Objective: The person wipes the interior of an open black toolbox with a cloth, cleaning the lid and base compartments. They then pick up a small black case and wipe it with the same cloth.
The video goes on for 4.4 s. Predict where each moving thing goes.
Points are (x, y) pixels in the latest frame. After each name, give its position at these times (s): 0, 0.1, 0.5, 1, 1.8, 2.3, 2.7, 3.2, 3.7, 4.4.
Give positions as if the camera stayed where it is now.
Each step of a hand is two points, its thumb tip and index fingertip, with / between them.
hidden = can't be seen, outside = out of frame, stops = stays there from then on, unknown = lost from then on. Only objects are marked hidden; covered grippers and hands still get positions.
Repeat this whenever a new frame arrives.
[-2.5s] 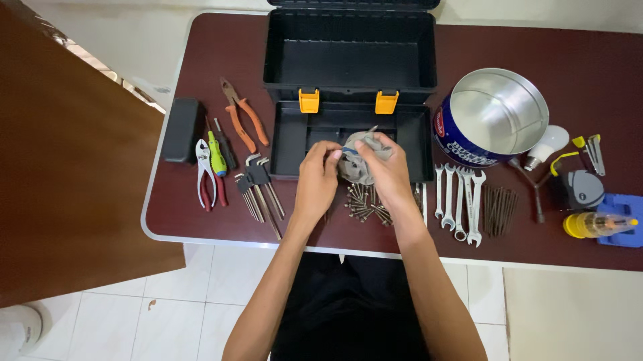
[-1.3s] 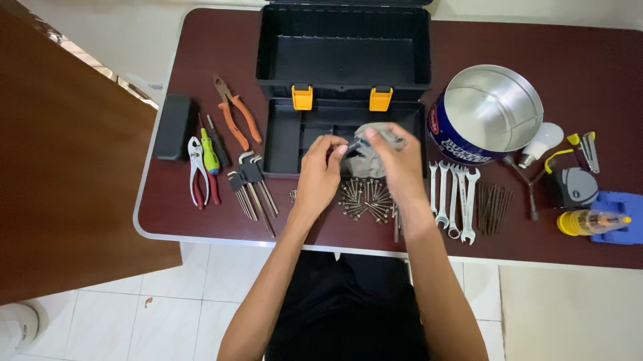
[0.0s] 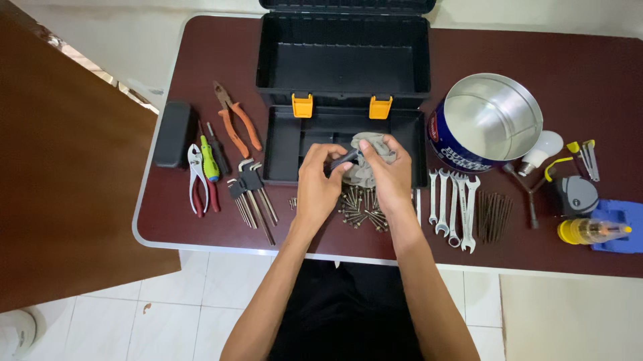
black-handled screwdriver: (348, 157) (346, 159) (351, 157) (347, 155) (337, 151) (339, 152) (345, 153) (349, 155) (348, 157) (332, 158)
left hand: (346, 166)/(341, 154) (346, 165)/(341, 152) (345, 163)/(345, 153) (335, 161)/(336, 151) (331, 158)/(329, 142) (338, 162)/(331, 146) (333, 157)/(328, 137) (346, 164)/(337, 135) (340, 163)/(338, 154) (323, 170)/(319, 161)
right hand: (363, 145)/(365, 142) (363, 145)/(363, 142) (370, 140)/(366, 140) (370, 137)/(367, 136) (352, 141)/(351, 138) (359, 137)/(358, 137) (365, 139)/(364, 137) (372, 139)/(370, 138) (367, 140)/(364, 141) (361, 157)/(371, 128)

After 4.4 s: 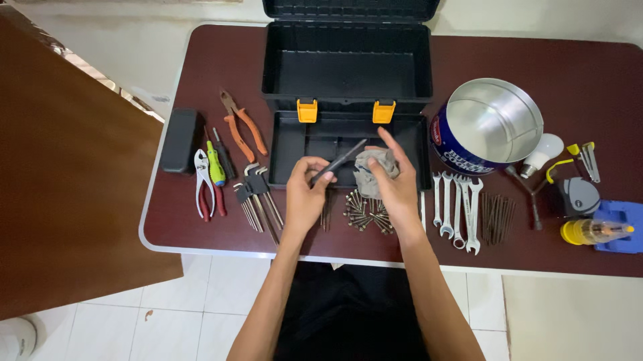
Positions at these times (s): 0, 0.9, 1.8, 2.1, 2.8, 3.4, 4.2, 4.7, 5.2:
grey cloth: (373, 170) (384, 168) (320, 157) (316, 156) (230, 140) (217, 141) (286, 122) (326, 140) (357, 153)
black-handled screwdriver: (340, 161) (343, 161) (299, 141) (304, 141) (222, 142) (211, 140) (226, 150) stops
small black case: (182, 140) (182, 140) (182, 140) (182, 140) (182, 140) (167, 127) (184, 113) (328, 135) (352, 158)
left hand: (331, 174)/(327, 165) (334, 176)/(333, 161) (304, 161)/(299, 153) (306, 164)/(302, 155) (195, 160)/(190, 149) (178, 157)/(144, 145) (187, 146)/(157, 124) (315, 162)/(308, 130) (336, 174)/(322, 136)
right hand: (370, 161)/(379, 133) (394, 145)/(389, 139) (306, 194)/(290, 124) (302, 191)/(288, 131) (230, 166)/(210, 122) (221, 163)/(203, 127) (285, 107)/(280, 98) (329, 152)/(326, 128) (353, 160)/(349, 141)

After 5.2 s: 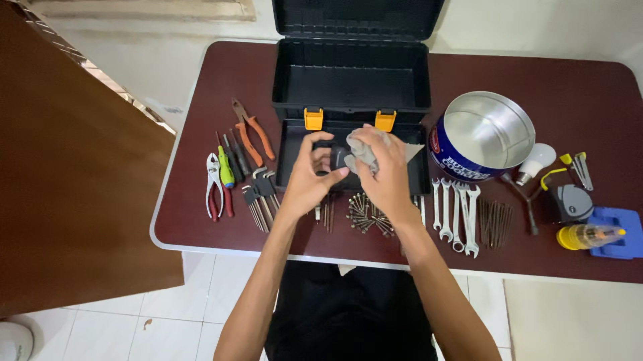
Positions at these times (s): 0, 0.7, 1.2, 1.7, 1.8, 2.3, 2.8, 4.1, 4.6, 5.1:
grey cloth: (366, 152) (382, 144) (368, 151) (373, 157) (394, 147) (376, 132) (360, 149) (361, 139) (379, 153) (383, 155)
left hand: (346, 173)/(332, 138) (331, 170)/(326, 139) (342, 171)/(338, 140) (328, 161)/(325, 135) (326, 160)/(322, 134) (327, 158)/(325, 136) (333, 158)/(333, 136) (344, 160)/(344, 132) (336, 156)/(336, 129) (336, 156)/(332, 129)
right hand: (361, 159)/(358, 141) (380, 137)/(374, 129) (364, 161)/(360, 123) (373, 149)/(373, 133) (398, 130)/(400, 118) (383, 127)/(398, 105) (359, 152)/(362, 135) (361, 153)/(370, 122) (379, 148)/(378, 137) (387, 144)/(386, 138)

